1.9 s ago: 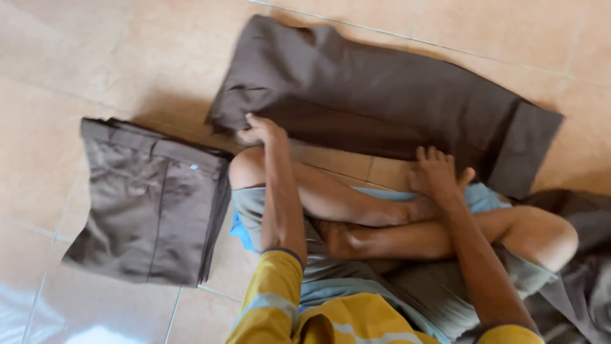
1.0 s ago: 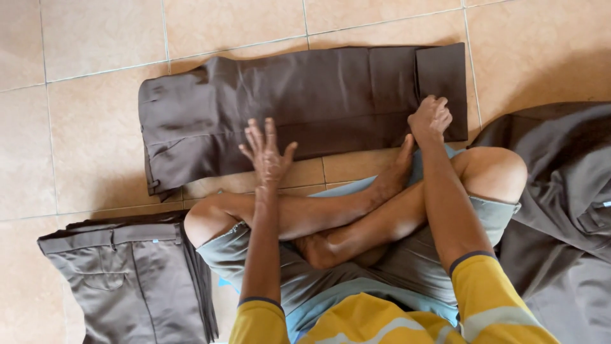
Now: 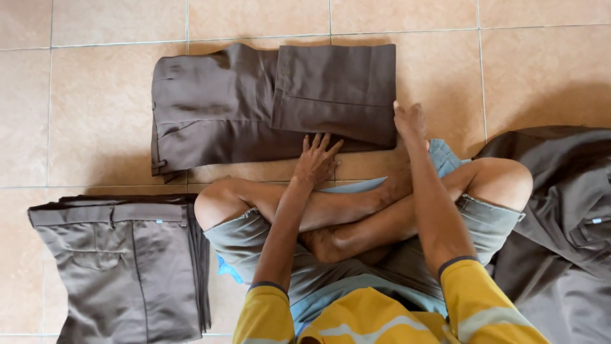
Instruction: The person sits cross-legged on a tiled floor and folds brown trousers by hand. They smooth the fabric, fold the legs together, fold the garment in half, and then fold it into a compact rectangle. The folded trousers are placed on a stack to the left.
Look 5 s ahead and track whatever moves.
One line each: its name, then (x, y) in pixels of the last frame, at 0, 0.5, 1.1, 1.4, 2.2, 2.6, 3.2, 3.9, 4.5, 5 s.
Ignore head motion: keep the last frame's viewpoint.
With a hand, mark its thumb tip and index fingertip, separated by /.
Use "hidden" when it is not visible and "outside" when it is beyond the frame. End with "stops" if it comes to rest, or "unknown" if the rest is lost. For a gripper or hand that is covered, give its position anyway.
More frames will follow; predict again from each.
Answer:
brown trousers: (282, 105) (317, 109) (317, 111) (313, 114) (319, 114) (320, 116) (322, 116) (319, 114) (317, 114) (315, 116)
left hand: (337, 164)/(342, 143) (316, 122)/(307, 122) (324, 136)/(318, 140) (323, 151)/(300, 132) (235, 121)/(204, 108) (233, 132)/(220, 133) (244, 110)/(245, 114) (264, 131)/(242, 123) (259, 146)/(230, 136) (319, 151)/(318, 137)
right hand: (396, 102)/(410, 108) (436, 100)/(444, 116) (433, 109)/(452, 112) (346, 130)/(353, 102) (316, 158)/(330, 128) (320, 157)/(331, 127) (324, 158)/(333, 128) (322, 162)/(333, 130) (331, 146)/(334, 130) (428, 112)/(448, 110)

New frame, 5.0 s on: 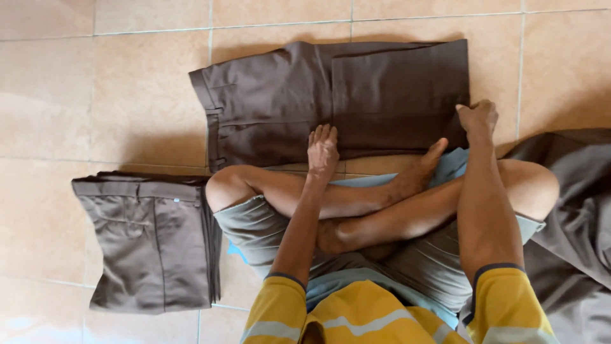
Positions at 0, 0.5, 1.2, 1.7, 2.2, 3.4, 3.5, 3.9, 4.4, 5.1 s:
brown trousers: (334, 103) (372, 99) (317, 104) (319, 105) (330, 110) (328, 107) stops
left hand: (335, 140)/(335, 125) (377, 143)/(375, 132) (262, 128)/(254, 130) (265, 141)/(253, 131) (261, 131)/(257, 121) (361, 158)/(320, 127) (358, 158)/(320, 126) (358, 158)/(320, 127) (266, 121)/(255, 121) (283, 131)/(265, 125)
right hand: (459, 105)/(482, 103) (520, 40)/(526, 37) (378, 125)/(387, 125) (378, 120)/(387, 119) (382, 142)/(387, 141) (419, 57)/(414, 52) (415, 53)/(415, 60) (393, 68)/(426, 53) (351, 121)/(373, 98) (331, 108)/(345, 101)

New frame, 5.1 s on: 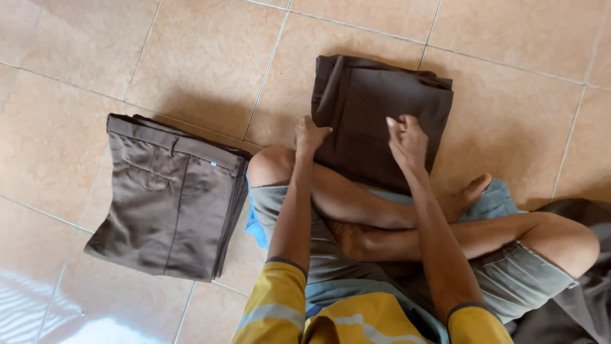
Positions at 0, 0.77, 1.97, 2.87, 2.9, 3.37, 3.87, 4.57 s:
brown trousers: (380, 119) (394, 113) (403, 100) (408, 104) (408, 101) (421, 102) (419, 106) (414, 106)
left hand: (330, 130)/(312, 121) (380, 160)/(362, 139) (342, 129)/(330, 121) (379, 164)/(368, 170) (375, 159)/(366, 165) (351, 125)/(341, 120) (336, 117)/(334, 117) (326, 118)/(329, 117)
right hand: (388, 120)/(401, 118) (325, 126)/(360, 109) (439, 133)/(461, 135) (454, 131)/(477, 106) (456, 128)/(484, 113) (452, 144)/(480, 144) (432, 170)/(438, 174) (425, 176)/(429, 178)

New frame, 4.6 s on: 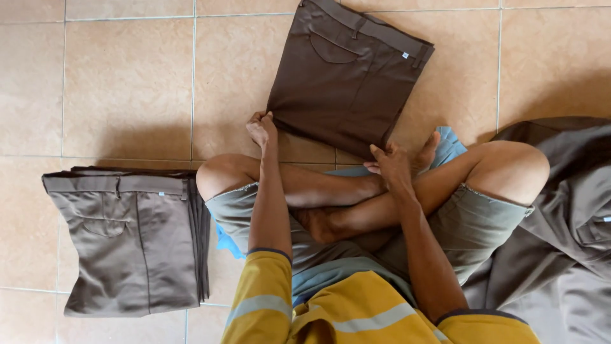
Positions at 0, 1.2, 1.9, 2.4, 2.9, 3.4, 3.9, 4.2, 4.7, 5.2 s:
brown trousers: (346, 81) (341, 87) (330, 89) (326, 83) (343, 85) stops
left hand: (269, 116)/(271, 114) (263, 116)/(258, 119) (247, 99)/(243, 99) (339, 133)/(305, 112) (345, 134)/(311, 106) (317, 78)/(292, 63) (310, 68)/(282, 52) (326, 92)/(295, 70) (346, 133)/(318, 105) (344, 132)/(316, 104)
right hand: (372, 148)/(379, 148) (361, 133)/(384, 121) (363, 123)/(362, 110) (396, 79)/(405, 70) (373, 106)/(390, 82) (373, 112)/(391, 85) (376, 109)/(394, 85) (376, 110)/(393, 83) (404, 98)/(429, 86) (399, 98)/(421, 86)

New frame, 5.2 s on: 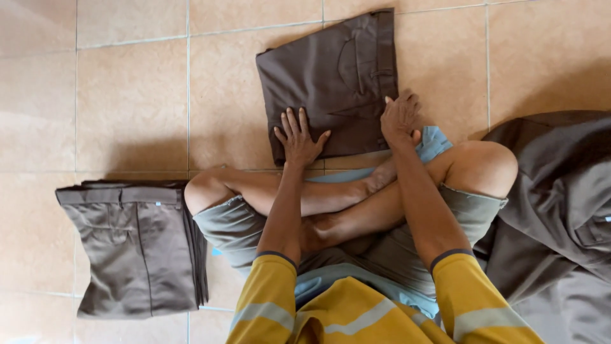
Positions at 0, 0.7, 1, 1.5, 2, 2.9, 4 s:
brown trousers: (331, 91) (330, 91) (332, 88) (339, 87) (320, 99) (78, 280) (90, 238)
left hand: (330, 136)/(301, 109) (312, 114)/(272, 104) (299, 112)/(268, 104) (298, 111)/(271, 116) (279, 128)/(266, 117) (90, 333)/(93, 339) (140, 262)/(93, 283)
right hand: (387, 98)/(408, 85) (360, 106)/(384, 81) (370, 97)/(396, 77) (375, 98)/(413, 82) (355, 97)/(361, 84) (97, 224)/(100, 202) (120, 200)/(98, 177)

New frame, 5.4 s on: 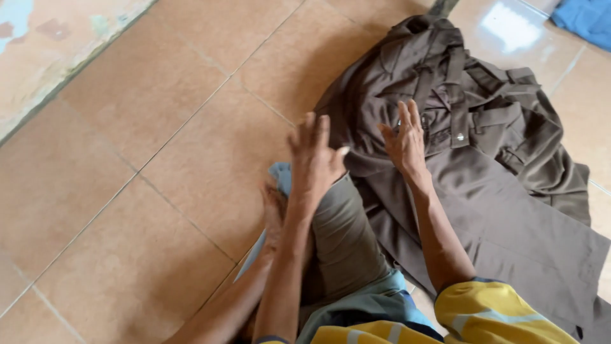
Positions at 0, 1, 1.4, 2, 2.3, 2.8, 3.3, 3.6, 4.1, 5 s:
brown trousers: (458, 182) (437, 175) (429, 149) (452, 109) (351, 126) (313, 117) (297, 124) (294, 102) (326, 117) (319, 122)
left hand: (345, 151)/(324, 116) (360, 150)/(360, 129) (323, 117)/(315, 111) (297, 106)/(288, 91) (264, 146)/(254, 161) (253, 129)/(251, 146) (265, 126)/(256, 135) (292, 71)/(278, 35) (332, 162)/(331, 132) (348, 159)/(331, 134)
right hand: (377, 127)/(400, 104) (375, 155)/(387, 134) (383, 162)/(421, 121) (440, 99)/(461, 73) (361, 155)/(372, 104) (390, 112)/(389, 103) (317, 171)/(325, 167) (292, 186)/(280, 190) (338, 195)/(331, 187) (359, 150)/(368, 145)

